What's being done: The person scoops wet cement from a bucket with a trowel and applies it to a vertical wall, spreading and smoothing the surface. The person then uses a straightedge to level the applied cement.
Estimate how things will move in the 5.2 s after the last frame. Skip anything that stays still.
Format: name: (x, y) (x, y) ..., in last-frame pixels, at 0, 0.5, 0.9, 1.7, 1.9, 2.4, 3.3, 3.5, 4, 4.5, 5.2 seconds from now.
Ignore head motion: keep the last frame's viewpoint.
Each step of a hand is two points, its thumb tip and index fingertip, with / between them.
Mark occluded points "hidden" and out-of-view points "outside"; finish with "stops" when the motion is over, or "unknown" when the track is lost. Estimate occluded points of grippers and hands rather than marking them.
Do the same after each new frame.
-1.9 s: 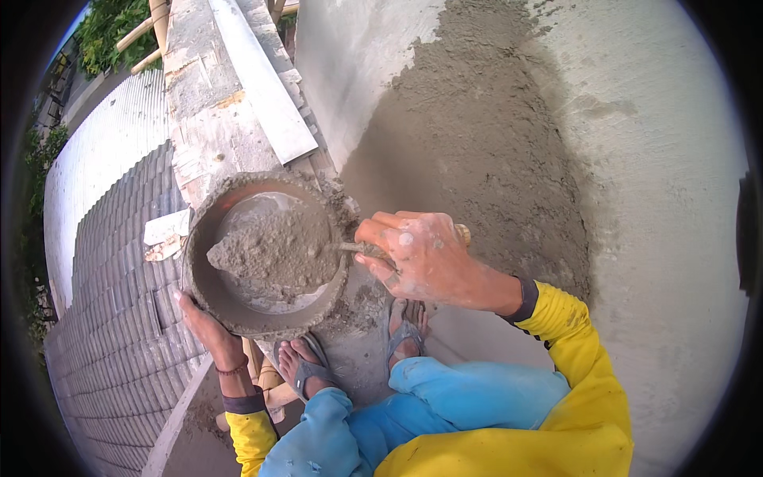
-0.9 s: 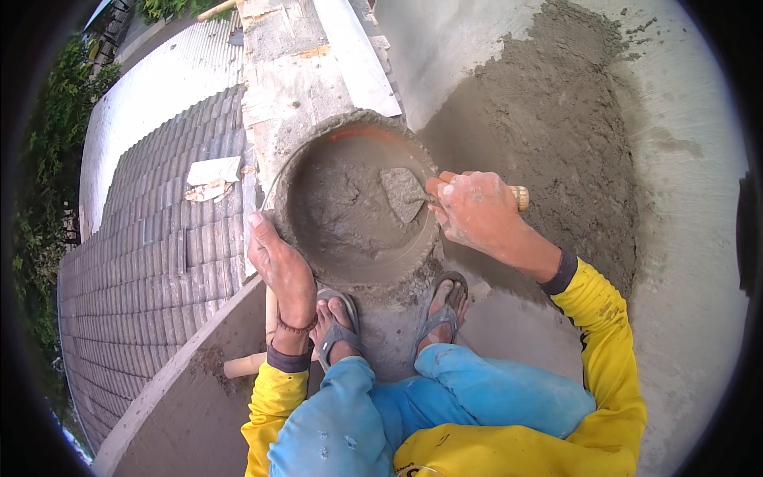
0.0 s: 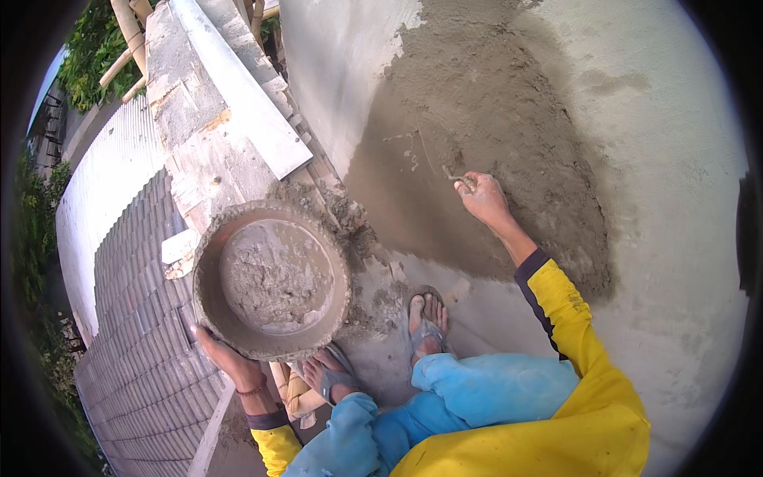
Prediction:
pointed trowel with wooden handle: (439, 161) (415, 150) (456, 145) (424, 138) (437, 108) (438, 129) (525, 100) (415, 177) (336, 265) (340, 284) (365, 210)
cement-coated orange bucket: (272, 280) (271, 281) (273, 279) (273, 283) (273, 283) (274, 281) (274, 276) (283, 268) (287, 266) (274, 273) (290, 266)
left hand: (194, 326)/(207, 308) (194, 325)/(207, 307) (196, 325)/(208, 306) (194, 329)/(206, 310) (196, 328)/(208, 308) (196, 327)/(209, 309) (195, 324)/(210, 304) (196, 324)/(217, 312) (205, 314)/(236, 313) (192, 321)/(206, 304) (197, 312)/(231, 317)
right hand: (459, 175)/(468, 172) (420, 175)/(428, 172) (463, 176)/(476, 169) (433, 162)/(438, 166) (460, 143)/(467, 131) (447, 154)/(459, 148) (524, 145)/(535, 140) (480, 201)/(478, 187) (382, 264)/(378, 250) (436, 283)/(424, 275) (412, 217)/(410, 205)

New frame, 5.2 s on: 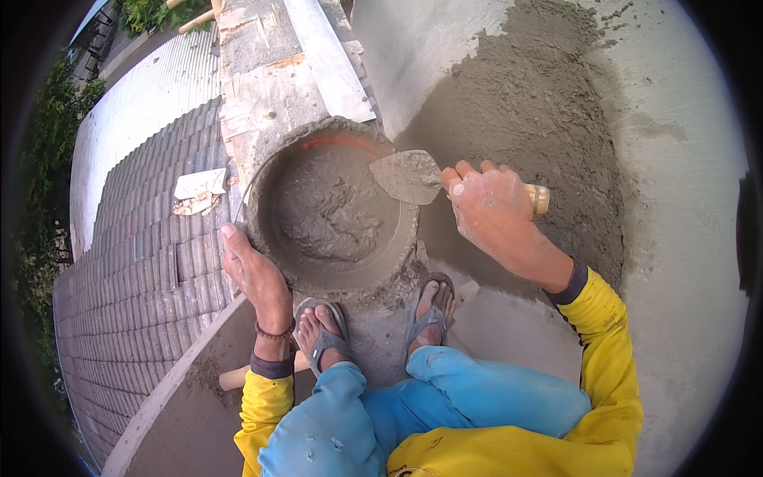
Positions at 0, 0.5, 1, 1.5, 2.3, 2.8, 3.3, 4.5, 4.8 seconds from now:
pointed trowel with wooden handle: (417, 178) (365, 214) (556, 112) (439, 173) (385, 249) (585, 100) (622, 144) (452, 181) (384, 219)
cement-coated orange bucket: (333, 209) (320, 212) (305, 219) (323, 212) (311, 216) (306, 217) (305, 217) (332, 209) (337, 211)
left hand: (222, 227)/(253, 244) (212, 235)/(242, 225) (207, 238)/(228, 225) (213, 232)/(243, 228) (209, 236)/(238, 227) (208, 239)/(231, 226) (208, 241)/(231, 230) (226, 228)/(256, 236) (238, 229)/(270, 242)
right hand: (459, 197)/(460, 185) (420, 235)/(420, 216) (567, 144)/(565, 153) (486, 207)/(495, 198) (476, 271)/(470, 247) (601, 135)/(609, 132) (619, 186)/(621, 186) (509, 209)/(509, 203) (417, 236)/(415, 221)

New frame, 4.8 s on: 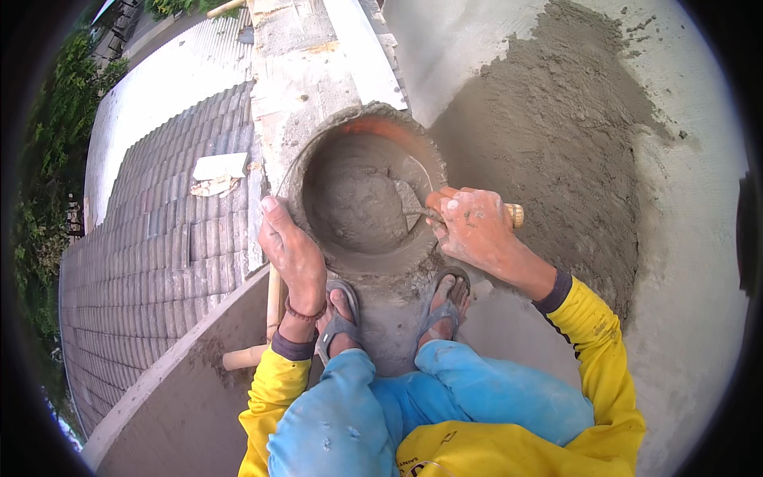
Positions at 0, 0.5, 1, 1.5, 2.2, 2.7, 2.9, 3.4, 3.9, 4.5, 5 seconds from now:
pointed trowel with wooden handle: (409, 206) (374, 244) (573, 169) (404, 199) (510, 203) (466, 187) (402, 205) (390, 234) (615, 202) (397, 209) (442, 275)
cement-coated orange bucket: (365, 192) (329, 195) (340, 196) (362, 190) (322, 203) (361, 190) (376, 187) (339, 195) (339, 196) (368, 189) (326, 188)
left hand: (264, 200)/(294, 218) (235, 213)/(251, 198) (236, 206)/(258, 198) (260, 200)/(289, 222) (226, 213)/(246, 203) (247, 200)/(278, 208) (272, 195)/(296, 224) (243, 213)/(260, 198) (247, 213)/(246, 201) (264, 204)/(292, 224) (226, 214)/(246, 200)
right hand: (440, 226)/(439, 211) (447, 271)/(449, 250) (585, 216)/(595, 213) (445, 217)/(444, 200) (527, 230)/(507, 237) (505, 219)/(508, 206) (436, 222)/(436, 208) (458, 265)/(462, 244) (618, 237)/(623, 242) (441, 230)/(445, 217) (536, 292)/(519, 272)

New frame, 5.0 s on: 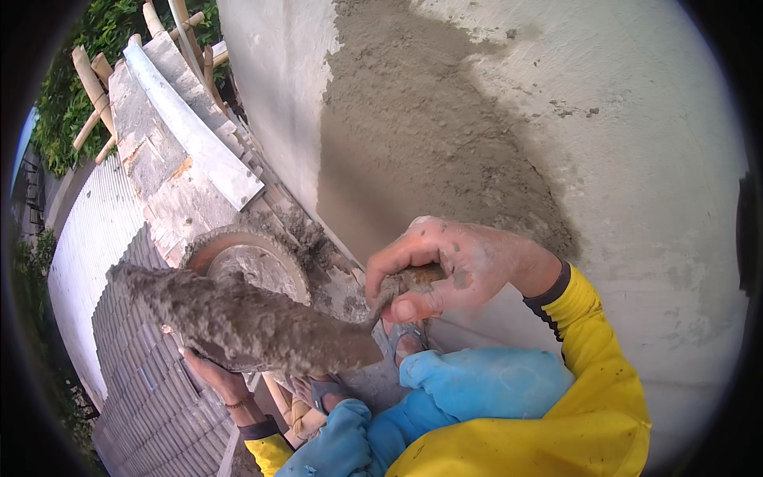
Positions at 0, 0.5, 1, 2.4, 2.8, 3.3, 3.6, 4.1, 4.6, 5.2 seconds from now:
pointed trowel with wooden handle: (310, 336) (443, 165) (516, 140) (434, 194) (305, 212) (300, 295) (279, 296) (376, 275) (358, 216) (290, 290)
cement-coated orange bucket: (244, 286) (251, 289) (249, 293) (250, 297) (258, 288) (256, 286) (256, 293) (247, 311) (260, 287) (254, 297)
left hand: (183, 348)/(193, 329) (183, 337)/(199, 322) (183, 343)/(196, 330) (184, 349)/(196, 330) (187, 346)/(209, 327) (197, 345)/(223, 333) (192, 353)/(211, 337) (196, 368)/(206, 349) (185, 338)/(210, 329) (185, 356)/(201, 338)
right hand: (404, 305)/(390, 291) (478, 204)/(488, 192) (525, 172)/(528, 172) (471, 228)/(480, 222) (354, 210)/(343, 200) (342, 282)/(337, 274) (327, 292)/(320, 279) (398, 277)/(397, 290) (415, 223)/(413, 208) (338, 291)/(334, 279)

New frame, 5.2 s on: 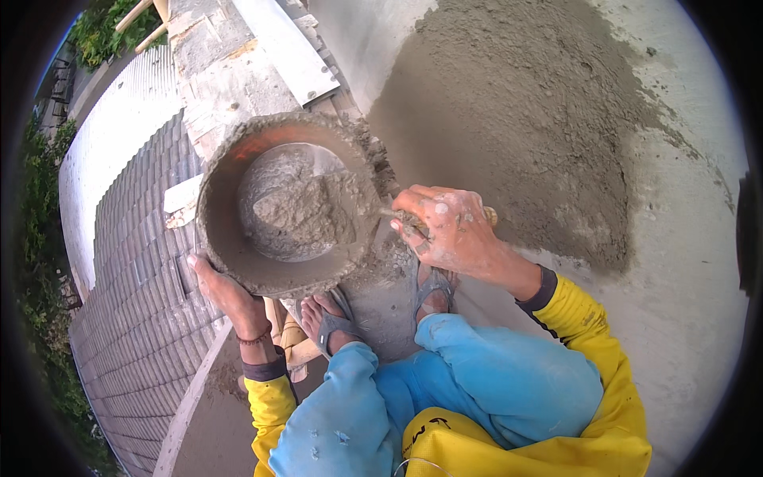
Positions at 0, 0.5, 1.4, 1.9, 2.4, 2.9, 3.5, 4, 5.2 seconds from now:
pointed trowel with wooden handle: (346, 206) (482, 162) (487, 170) (530, 178) (444, 155) (444, 133) (482, 155) (431, 228) (358, 219)
cement-coated orange bucket: (290, 205) (270, 214) (272, 216) (276, 216) (268, 219) (266, 222) (271, 219) (263, 219) (306, 198)
left hand: (190, 258)/(214, 239) (189, 262)/(204, 241) (190, 264)/(205, 247) (190, 263)/(209, 244) (189, 263)/(205, 244) (190, 265)/(205, 244) (190, 264)/(205, 245) (187, 262)/(202, 243) (209, 246)/(243, 247)
right hand: (401, 222)/(402, 208) (499, 180)/(507, 180) (495, 192)/(502, 191) (532, 211)/(540, 208) (461, 176)/(457, 184) (443, 152)/(448, 153) (485, 176)/(492, 177) (466, 262)/(461, 255) (416, 225)/(412, 211)

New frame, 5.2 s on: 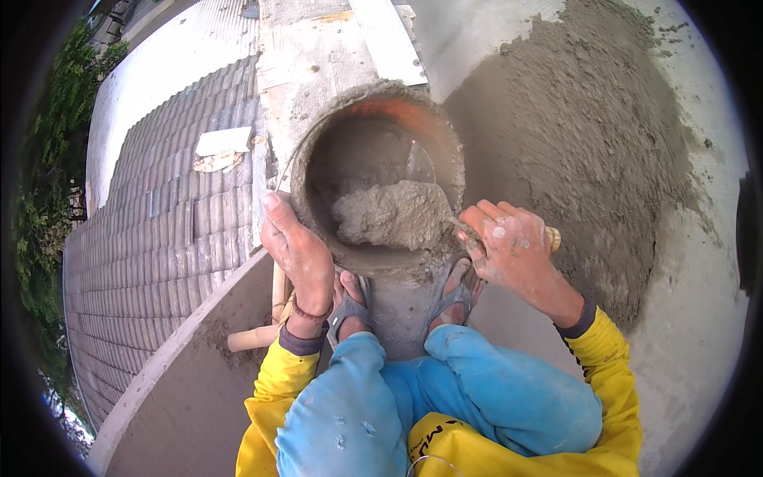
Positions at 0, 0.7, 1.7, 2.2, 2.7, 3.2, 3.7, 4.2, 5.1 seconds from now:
pointed trowel with wooden handle: (417, 215) (443, 338) (407, 203) (436, 325) (580, 246) (409, 205) (446, 237) (663, 285) (653, 320)
cement-coated orange bucket: (377, 179) (327, 178) (379, 180) (332, 172) (352, 176) (391, 183) (355, 160) (339, 174) (320, 178)
left hand: (264, 197)/(294, 208) (261, 211)/(248, 194) (269, 195)/(300, 204) (233, 197)/(260, 186) (240, 186)/(271, 178) (283, 196)/(310, 219) (235, 197)/(259, 180) (235, 185)/(261, 179) (227, 196)/(251, 186)
right hand: (470, 236)/(470, 222) (518, 338)/(502, 325) (453, 228)/(457, 216) (519, 331)/(509, 310) (605, 288)/(616, 288) (456, 224)/(454, 210) (498, 273)/(506, 250) (653, 320)/(645, 326) (640, 351)/(636, 352)

